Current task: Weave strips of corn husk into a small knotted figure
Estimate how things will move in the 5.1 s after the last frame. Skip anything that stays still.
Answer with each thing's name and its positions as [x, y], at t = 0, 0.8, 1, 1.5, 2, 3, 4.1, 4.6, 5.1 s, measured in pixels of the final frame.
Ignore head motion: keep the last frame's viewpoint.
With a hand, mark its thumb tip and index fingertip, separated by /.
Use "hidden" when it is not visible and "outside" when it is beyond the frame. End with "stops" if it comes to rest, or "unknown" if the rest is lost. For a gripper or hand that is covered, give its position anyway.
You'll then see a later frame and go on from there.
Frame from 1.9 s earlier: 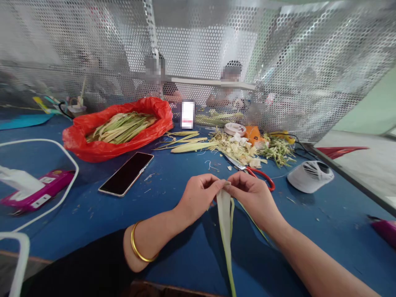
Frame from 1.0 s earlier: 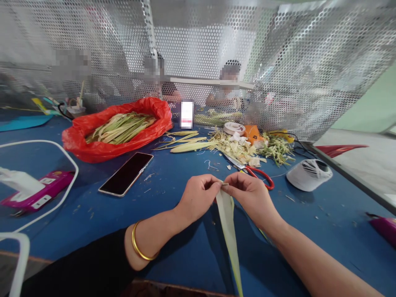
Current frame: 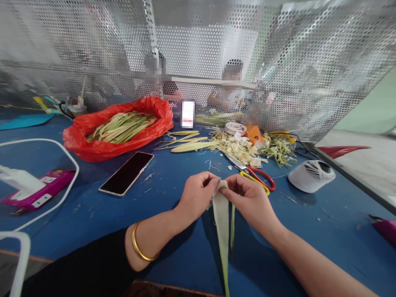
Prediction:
pale green corn husk strip: [222, 221] [225, 216] [220, 216] [216, 213] [210, 208] [216, 189] [218, 183] [213, 174] [208, 186]
curled corn husk strip: hidden hidden hidden hidden [227, 211] [226, 209] [224, 203] [225, 222] [240, 293]
left hand: [219, 179]/[220, 186] [223, 178]/[221, 189] [220, 179]/[218, 189] [216, 175]/[215, 186] [215, 173]/[213, 183] [221, 178]/[220, 189] [220, 180]/[219, 189] [217, 174]/[214, 183] [214, 170]/[211, 180]
right hand: [220, 189]/[223, 191] [222, 186]/[225, 189] [220, 188]/[224, 191] [217, 192]/[220, 194] [216, 200]/[220, 203] [223, 189]/[223, 189] [225, 191]/[223, 192] [224, 206]/[220, 210] outside

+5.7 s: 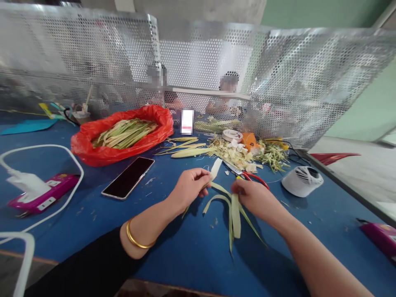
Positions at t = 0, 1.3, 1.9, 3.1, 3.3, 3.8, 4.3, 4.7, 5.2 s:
pale green corn husk strip: [209, 178] [222, 195] [223, 195] [192, 164] [186, 161] [213, 190] [218, 196] [220, 199] [218, 207]
curled corn husk strip: [236, 213] hidden hidden hidden hidden [230, 180] stops
left hand: [214, 177]/[214, 181] [221, 184]/[219, 191] [220, 184]/[220, 189] [193, 161]/[193, 166] [188, 158]/[187, 162] [215, 179]/[212, 185] [223, 188]/[217, 194] [223, 195]/[219, 198] [222, 206]/[218, 206]
right hand: [242, 194]/[232, 191] [221, 188]/[222, 192] [221, 188]/[225, 193] [230, 189]/[231, 195] [231, 190]/[232, 197] [232, 178]/[229, 184] [219, 189]/[223, 197] [220, 189]/[226, 197] [220, 200]/[226, 206]

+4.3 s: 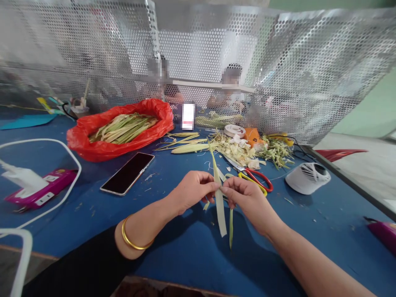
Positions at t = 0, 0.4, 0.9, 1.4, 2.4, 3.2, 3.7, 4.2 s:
pale green corn husk strip: [218, 193] [220, 196] [219, 204] [218, 207] [215, 193] [209, 189] [207, 176] [206, 172]
left hand: [224, 185]/[218, 191] [224, 192]/[220, 195] [222, 203]/[219, 204] [223, 208]/[218, 207] [220, 192]/[215, 194] [211, 188]/[208, 192] [212, 173]/[207, 180] [205, 162]/[206, 166]
right hand: [220, 186]/[224, 193] [221, 185]/[227, 194] [220, 198]/[227, 204] [221, 201]/[227, 208] [260, 165]/[266, 173] [257, 153]/[256, 166] [248, 140]/[251, 142] [212, 186]/[216, 198]

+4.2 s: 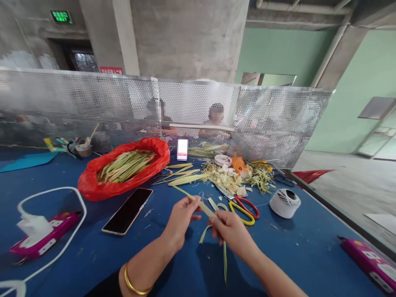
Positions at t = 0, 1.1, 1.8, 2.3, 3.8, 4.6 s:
pale green corn husk strip: [202, 205] [185, 224] [185, 222] [192, 220] [193, 226] [201, 208]
curved corn husk strip: [225, 251] [224, 222] [216, 197] [221, 218] [199, 224] [208, 218]
left hand: [200, 197]/[201, 200] [201, 198]/[202, 207] [199, 197]/[193, 207] [204, 197]/[210, 203] [195, 193]/[201, 193] [206, 206]/[215, 209]
right hand: [207, 218]/[211, 230] [214, 203]/[218, 208] [219, 209]/[215, 202] [217, 201]/[220, 209] [193, 235]/[199, 248] [202, 215]/[202, 230]

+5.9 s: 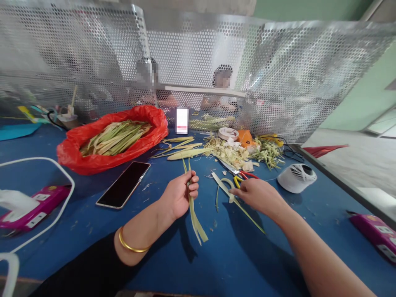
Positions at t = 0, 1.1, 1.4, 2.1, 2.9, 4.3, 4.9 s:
pale green corn husk strip: [192, 206] [196, 206] [195, 205] [193, 206] [191, 207] [192, 196] [193, 201]
curled corn husk strip: [231, 188] [202, 205] [200, 209] [200, 213] hidden hidden hidden
long straight corn husk strip: [239, 206] [239, 206] [239, 206] [239, 206] [235, 199] [198, 190] [201, 207]
left hand: [193, 171]/[194, 173] [191, 171]/[192, 173] [190, 170]/[190, 171] [191, 168]/[198, 166] [194, 172]/[197, 175] [191, 167]/[195, 167] [192, 165]/[195, 166]
right hand: [231, 188]/[244, 199] [203, 212]/[205, 217] [200, 219]/[201, 222] [200, 228]/[197, 231] [235, 188]/[234, 193] [211, 192]/[206, 196] [200, 207]/[189, 216]

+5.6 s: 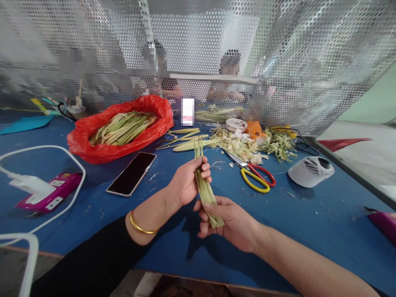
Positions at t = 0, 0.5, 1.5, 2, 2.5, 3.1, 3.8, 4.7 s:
pale green corn husk strip: [205, 190] [205, 191] [202, 186] [200, 191] [199, 190] [197, 188] [199, 187] [200, 177]
left hand: [205, 159]/[206, 161] [203, 159]/[205, 162] [201, 157]/[203, 160] [193, 150]/[198, 160] [199, 150]/[199, 160] [200, 148]/[203, 152] [228, 161]/[225, 176] [210, 138]/[214, 143]
right hand: [201, 203]/[198, 210] [205, 195]/[201, 201] [200, 206]/[197, 213] [196, 210]/[196, 218] [194, 211]/[194, 220] [201, 211]/[195, 212] [225, 158]/[223, 162] [201, 179]/[194, 181]

